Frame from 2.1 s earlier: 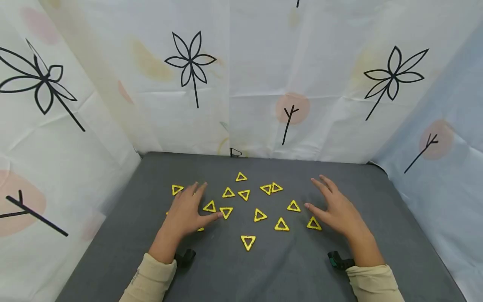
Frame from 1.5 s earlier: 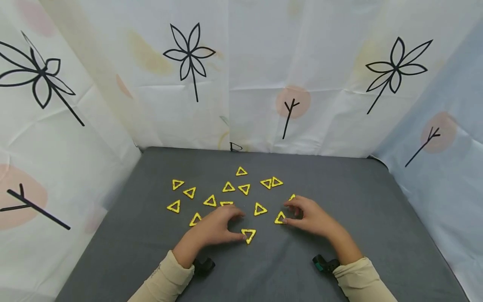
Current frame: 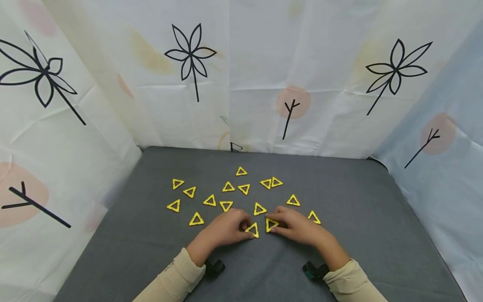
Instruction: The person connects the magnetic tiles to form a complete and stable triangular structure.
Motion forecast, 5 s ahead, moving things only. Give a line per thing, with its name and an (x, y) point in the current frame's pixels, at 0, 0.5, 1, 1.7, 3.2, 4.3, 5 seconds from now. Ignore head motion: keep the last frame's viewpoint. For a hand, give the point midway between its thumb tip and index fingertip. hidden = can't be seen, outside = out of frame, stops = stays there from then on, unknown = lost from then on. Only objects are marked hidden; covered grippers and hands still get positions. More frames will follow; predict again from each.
yellow and red triangular magnetic tile: (253, 230) (257, 230) (260, 228) (261, 228) (264, 226) stops
yellow and red triangular magnetic tile: (260, 209) (260, 209) (260, 209) (258, 210) (260, 221) (262, 223) (262, 224)
left hand: (252, 235) (257, 235) (257, 216) (257, 210) (258, 223) (262, 225) (263, 226)
right hand: (267, 226) (264, 230) (267, 228) (268, 226) (270, 223) (266, 224) (276, 215)

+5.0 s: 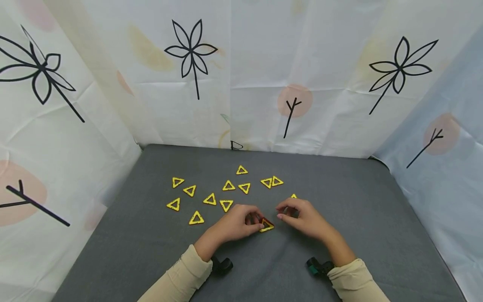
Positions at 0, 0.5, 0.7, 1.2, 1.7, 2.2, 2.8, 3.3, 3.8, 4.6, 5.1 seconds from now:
yellow and red triangular magnetic tile: (314, 217) (314, 217) (314, 217) (313, 218) (308, 215) (294, 218) (277, 224) (273, 223) (268, 224) stops
right hand: (276, 215) (296, 210) (304, 213) (312, 219) (306, 216) (292, 219) (273, 226) (269, 224) (267, 223) (281, 210) (295, 200)

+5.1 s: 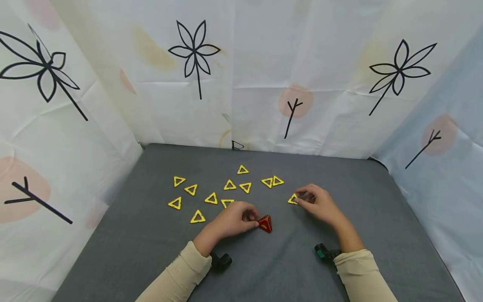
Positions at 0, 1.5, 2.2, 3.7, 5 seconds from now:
yellow and red triangular magnetic tile: (227, 202) (228, 203) (233, 206) (258, 205) (260, 206)
yellow and red triangular magnetic tile: (294, 200) (294, 199) (283, 196) (267, 203) (268, 203)
left hand: (258, 223) (228, 205) (231, 209) (257, 208) (256, 205)
right hand: (296, 199) (293, 199) (283, 196) (264, 204) (265, 206)

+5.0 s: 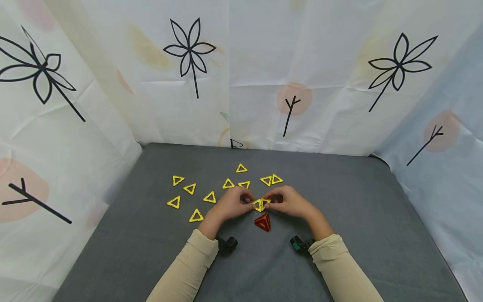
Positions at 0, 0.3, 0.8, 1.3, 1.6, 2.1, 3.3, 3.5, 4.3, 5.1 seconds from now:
yellow and red triangular magnetic tile: (244, 185) (244, 185) (245, 185) (246, 186) (249, 192) (254, 196) (258, 199) stops
left hand: (254, 204) (249, 191) (244, 187) (245, 187) (249, 191) (254, 195) (259, 200) stops
right hand: (263, 205) (263, 204) (264, 203) (265, 202) (265, 200) (264, 199) (263, 199) (263, 200) (262, 201) (272, 189)

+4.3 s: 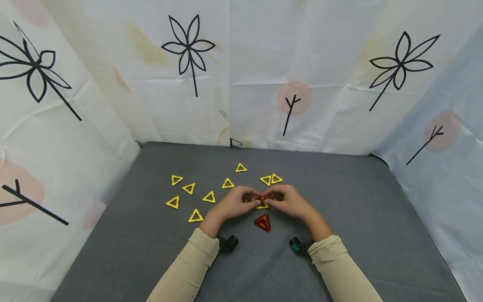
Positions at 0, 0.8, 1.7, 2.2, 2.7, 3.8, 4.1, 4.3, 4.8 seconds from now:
yellow and red triangular magnetic tile: (266, 200) (263, 200) (260, 198) stops
yellow and red triangular magnetic tile: (276, 179) (276, 179) (275, 179) (276, 178) (277, 182) (277, 181) (274, 185) (273, 187) (270, 196)
yellow and red triangular magnetic tile: (266, 180) (266, 180) (266, 180) (268, 178) (267, 183) (255, 188) stops
right hand: (262, 201) (272, 189) (271, 180) (273, 179) (270, 183) (270, 182) (272, 181) (272, 184) (267, 194)

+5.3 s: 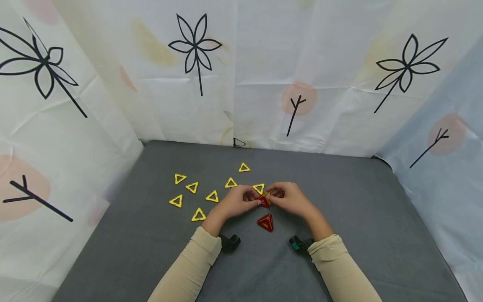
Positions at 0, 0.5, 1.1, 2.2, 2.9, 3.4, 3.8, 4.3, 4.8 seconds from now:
yellow and red triangular magnetic tile: (231, 183) (231, 183) (231, 183) (231, 183) (231, 184) (233, 185) (233, 185) (236, 188) (242, 190)
left hand: (259, 202) (260, 202) (260, 202) (253, 194) (234, 183) (232, 186) (231, 187) (235, 188) (242, 191)
right hand: (265, 196) (264, 198) (264, 199) (267, 193) (263, 186) stops

